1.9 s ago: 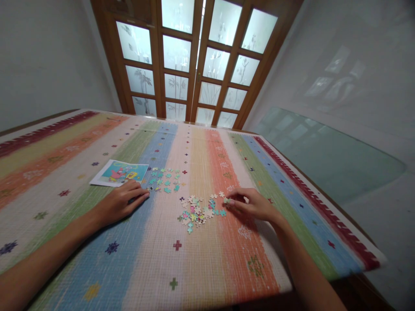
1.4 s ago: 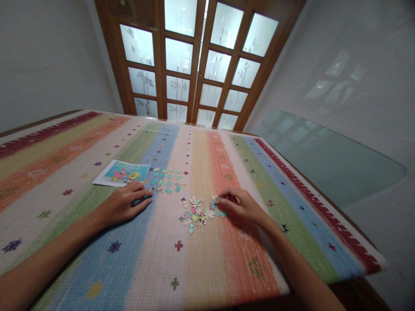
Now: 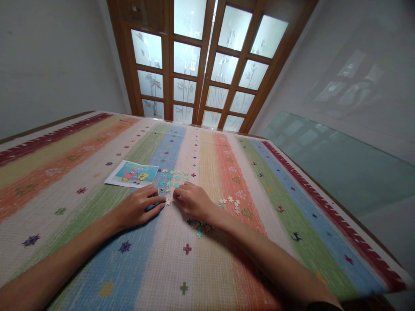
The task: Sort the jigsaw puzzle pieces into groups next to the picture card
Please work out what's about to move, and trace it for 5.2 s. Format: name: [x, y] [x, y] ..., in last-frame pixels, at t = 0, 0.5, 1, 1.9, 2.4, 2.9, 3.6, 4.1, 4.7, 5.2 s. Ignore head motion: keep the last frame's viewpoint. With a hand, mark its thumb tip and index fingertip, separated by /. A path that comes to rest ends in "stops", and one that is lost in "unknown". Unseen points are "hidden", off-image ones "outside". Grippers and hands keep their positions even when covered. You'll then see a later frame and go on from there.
small patterned jigsaw piece: [169, 201] [175, 201] [180, 200] stops
left hand: [162, 204]/[166, 204] [164, 200]/[164, 205] [163, 198]/[163, 197] [167, 210]/[175, 201] [171, 213]/[178, 208] [170, 212]/[176, 210] [168, 212]/[175, 210] [184, 217]/[191, 217] [195, 209]/[201, 209] [197, 213]/[201, 216]
right hand: [178, 200]/[174, 201] [178, 207]/[176, 209] [200, 194]/[197, 197] [207, 211]/[201, 208] [211, 206]/[209, 208] [199, 199]/[196, 199] [199, 204]/[194, 206] [211, 207]/[208, 201] [216, 209]/[210, 207] [219, 208]/[220, 209]

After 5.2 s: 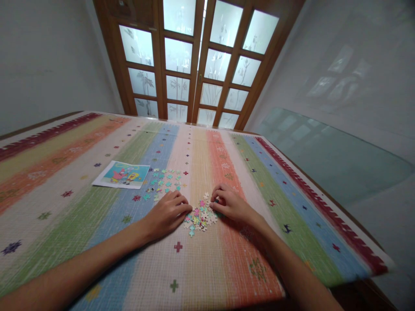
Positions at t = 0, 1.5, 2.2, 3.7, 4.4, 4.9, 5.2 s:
left hand: [188, 211]/[193, 213] [188, 212]/[194, 211] [186, 212]/[193, 212] [146, 204]/[133, 199] [157, 194]/[143, 201] [172, 203]/[159, 214] [178, 211]/[164, 222]
right hand: [211, 205]/[213, 205] [211, 212]/[213, 211] [198, 217]/[200, 218] [209, 216]/[207, 216] [220, 223]/[212, 221] [219, 223]/[213, 220] [220, 222]/[218, 220]

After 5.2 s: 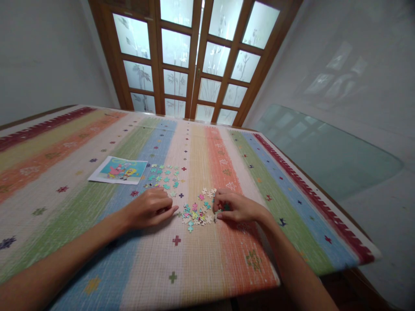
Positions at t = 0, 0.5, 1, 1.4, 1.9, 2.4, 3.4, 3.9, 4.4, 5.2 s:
pale green jigsaw piece: hidden hidden hidden [187, 214] [152, 198] [150, 208] hidden hidden hidden hidden
pale green jigsaw piece: hidden hidden [213, 220] [191, 214] [168, 204] [161, 205] hidden hidden hidden hidden
left hand: [176, 206]/[162, 217] [178, 212]/[165, 222] [180, 216]/[167, 227] [185, 220]/[187, 218] [152, 197]/[150, 202] [148, 208]/[150, 212] [185, 220]/[184, 219] [186, 222]/[181, 222] [188, 219]/[179, 221] [177, 207]/[174, 215]
right hand: [217, 217]/[216, 214] [217, 220]/[210, 218] [215, 223]/[215, 222] [192, 217]/[193, 217] [173, 206]/[167, 204] [164, 206]/[162, 205] [190, 223]/[190, 217] [196, 214]/[192, 215] [192, 215]/[184, 215] [199, 218]/[197, 218]

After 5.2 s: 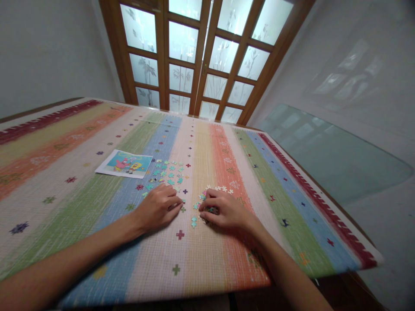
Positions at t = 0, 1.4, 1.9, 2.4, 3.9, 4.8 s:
turquoise jigsaw piece: [194, 222] [194, 222] [206, 227] [218, 233] stops
left hand: [181, 203]/[178, 210] [193, 226]/[198, 225] [201, 222]/[200, 224] [200, 217]/[200, 220] [201, 231]/[208, 228] [201, 232]/[208, 229]
right hand: [203, 214]/[200, 214] [219, 215]/[215, 210] [215, 227]/[212, 224] [219, 240]/[219, 232] [221, 209]/[221, 210] [221, 212]/[218, 208]

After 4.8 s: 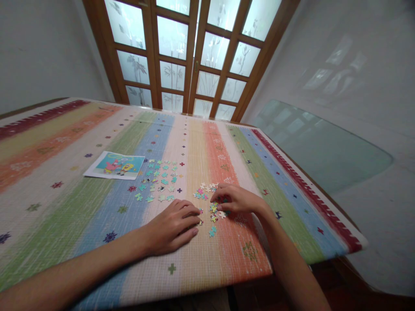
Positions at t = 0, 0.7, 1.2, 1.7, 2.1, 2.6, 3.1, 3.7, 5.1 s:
cream-backed jigsaw piece: hidden [216, 196] [215, 197] [188, 199] [181, 196] [202, 187] [206, 193] [207, 186] [205, 181]
left hand: [196, 230]/[203, 227] [197, 230]/[203, 227] [196, 230]/[203, 226] [195, 235]/[205, 234] [194, 236]/[201, 237] [190, 219]/[196, 212] [191, 222]/[200, 215] stops
right hand: [216, 209]/[213, 205] [216, 202]/[220, 202] [220, 201]/[216, 202] [193, 201]/[188, 200] [182, 197]/[181, 199] [204, 189]/[201, 189] [211, 200]/[206, 198] [212, 190]/[202, 187] [205, 181]/[203, 182]

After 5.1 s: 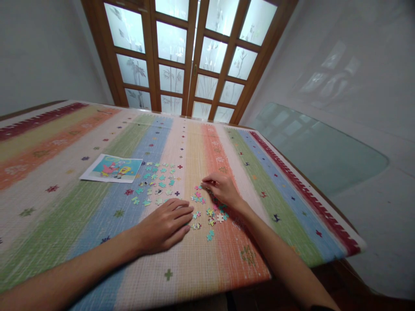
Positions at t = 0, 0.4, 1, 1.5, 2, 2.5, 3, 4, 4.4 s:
right hand: [203, 184]/[201, 185] [208, 182]/[205, 186] [213, 181]/[215, 183] [219, 189]/[214, 189] [223, 186]/[224, 187] [226, 193]/[222, 194] [228, 193]/[228, 194] [220, 193]/[220, 197] [222, 193]/[220, 194]

